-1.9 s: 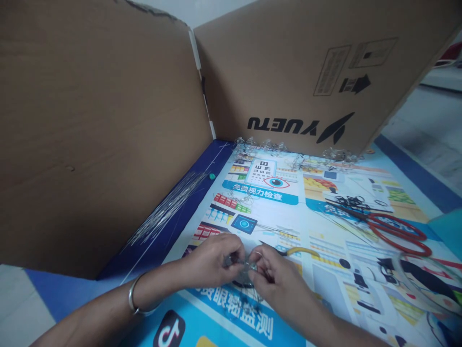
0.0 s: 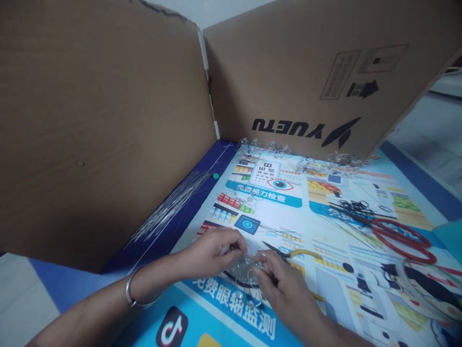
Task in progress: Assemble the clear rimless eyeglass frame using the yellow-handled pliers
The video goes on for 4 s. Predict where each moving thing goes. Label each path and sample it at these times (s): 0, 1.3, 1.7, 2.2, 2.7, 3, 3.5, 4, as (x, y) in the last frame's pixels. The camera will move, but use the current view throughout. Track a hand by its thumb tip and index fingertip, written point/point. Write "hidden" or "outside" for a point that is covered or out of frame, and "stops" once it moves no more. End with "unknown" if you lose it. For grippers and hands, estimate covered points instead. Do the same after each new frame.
yellow-handled pliers: (292, 257) (292, 257) (292, 257) (292, 257) (292, 257) (292, 257) (291, 262) (272, 258)
left hand: (240, 252)/(245, 254) (243, 250)/(245, 257) (240, 258)/(241, 267) (236, 253)/(243, 262) (240, 245)/(238, 253) (236, 241)/(236, 248) (236, 241)/(236, 246) (235, 245)/(237, 252)
right hand: (258, 266)/(255, 266) (258, 268)/(255, 267) (257, 269)/(258, 275) (257, 268)/(258, 274) (260, 271)/(258, 258) (294, 284)/(286, 252) (297, 267)/(290, 260) (269, 261)/(268, 251)

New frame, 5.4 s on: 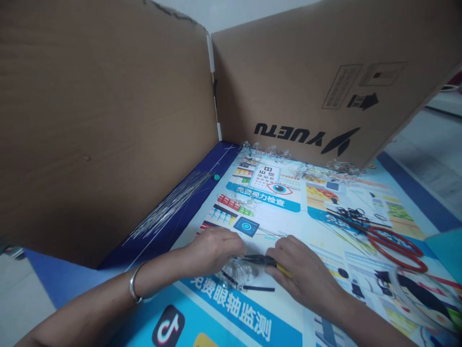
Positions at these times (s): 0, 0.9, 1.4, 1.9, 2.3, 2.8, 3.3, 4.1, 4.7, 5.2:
yellow-handled pliers: (276, 264) (278, 268) (277, 271) (277, 270) (279, 270) (282, 269) (281, 270) (279, 272) (279, 274) (284, 267)
right hand: (270, 268)/(268, 262) (270, 269)/(268, 262) (269, 272)/(267, 269) (269, 272)/(269, 271) (269, 272)/(266, 268) (271, 271)/(268, 265) (270, 270)/(271, 269) (270, 274)/(268, 272) (269, 274)/(270, 278) (273, 269)/(272, 266)

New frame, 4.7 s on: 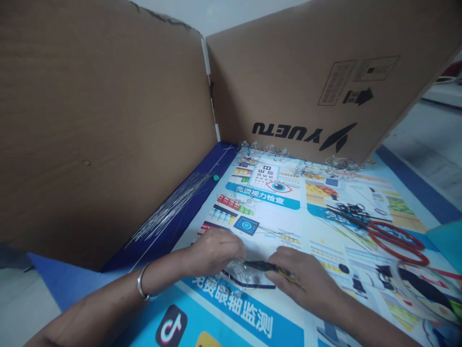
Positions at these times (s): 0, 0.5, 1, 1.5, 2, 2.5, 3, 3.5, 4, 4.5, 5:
clear eyeglass frame with thin metal wire: (240, 271) (236, 266) (237, 267) (234, 266) (230, 265) stops
yellow-handled pliers: (278, 270) (281, 263) (279, 267) (283, 264) (288, 265) (291, 267) (297, 261) stops
left hand: (234, 252)/(242, 262) (233, 247)/(239, 252) (235, 250)/(240, 255) (237, 247)/(239, 252) (231, 246)/(239, 250) (218, 241)/(224, 242) (221, 255)/(218, 258) (231, 257)/(227, 256) (213, 257)/(211, 263) (213, 264)/(216, 258) (219, 257)/(215, 257)
right hand: (269, 271)/(270, 275) (273, 266)/(272, 263) (272, 268)/(273, 267) (275, 268)/(274, 259) (285, 274)/(282, 256) (292, 275)/(286, 257) (243, 264)/(239, 244) (237, 258)/(232, 261) (238, 255)/(236, 259) stops

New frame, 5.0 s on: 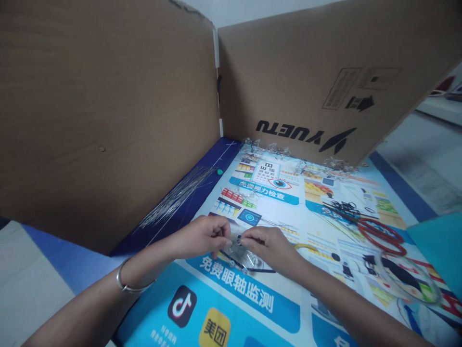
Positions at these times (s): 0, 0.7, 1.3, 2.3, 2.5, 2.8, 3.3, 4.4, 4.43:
clear eyeglass frame with thin metal wire: (239, 250) (243, 252) (240, 249) (250, 240) (252, 239) (254, 237) (249, 236) (257, 232) (257, 232)
left hand: (229, 243)/(226, 243) (238, 248)/(238, 245) (237, 244)/(238, 242) (244, 240)/(240, 235) (244, 236)/(245, 233) (246, 235)/(247, 237) (239, 225)/(245, 228) (244, 239)/(242, 238) (244, 239)/(242, 238)
right hand: (244, 241)/(240, 247) (244, 251)/(245, 251) (243, 252)/(243, 249) (260, 238)/(262, 241) (261, 235)/(261, 238) (260, 227)/(257, 230) (258, 218)/(257, 224) (261, 214)/(266, 221) (261, 214)/(266, 221)

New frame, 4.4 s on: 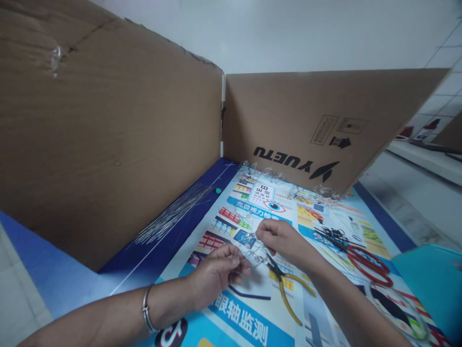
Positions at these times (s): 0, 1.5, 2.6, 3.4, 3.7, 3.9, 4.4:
clear eyeglass frame with thin metal wire: (253, 253) (256, 256) (251, 258) (253, 261) (254, 264) (254, 263) (254, 273)
left hand: (240, 260)/(238, 259) (244, 272)/(240, 253) (236, 253)/(240, 258) (242, 263)/(241, 268) (243, 267)/(243, 275) (240, 259)/(242, 273) (235, 247)/(245, 278)
right hand: (257, 235)/(262, 242) (262, 232)/(264, 240) (257, 237)/(260, 245) (260, 246)/(263, 254) (262, 249)/(267, 259) (262, 248)/(268, 259) (261, 256)/(262, 264)

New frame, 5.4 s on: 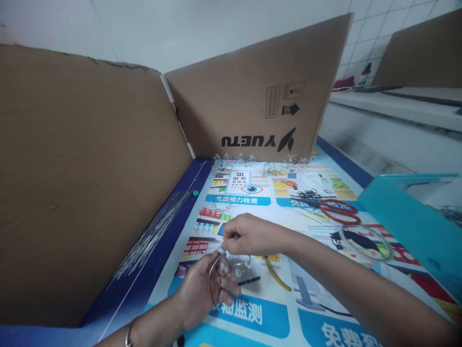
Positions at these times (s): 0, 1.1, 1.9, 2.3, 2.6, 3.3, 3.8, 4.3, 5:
clear eyeglass frame with thin metal wire: (230, 268) (233, 271) (236, 275) (238, 275) (237, 274) (236, 276) (234, 281) (235, 280) (231, 279)
left hand: (220, 250)/(228, 270) (220, 257)/(231, 275) (223, 263)/(230, 274) (226, 267)/(232, 265) (226, 264)/(229, 266) (224, 268)/(221, 274) (224, 272)/(226, 276) (221, 255)/(227, 264) (221, 244)/(226, 255)
right hand: (230, 247)/(234, 251) (237, 255)/(237, 267) (240, 260)/(238, 268) (236, 258)/(237, 264) (237, 258)/(237, 262) (235, 260)/(236, 263) (233, 264)/(234, 268) (235, 262)/(236, 267) (235, 268)/(239, 272)

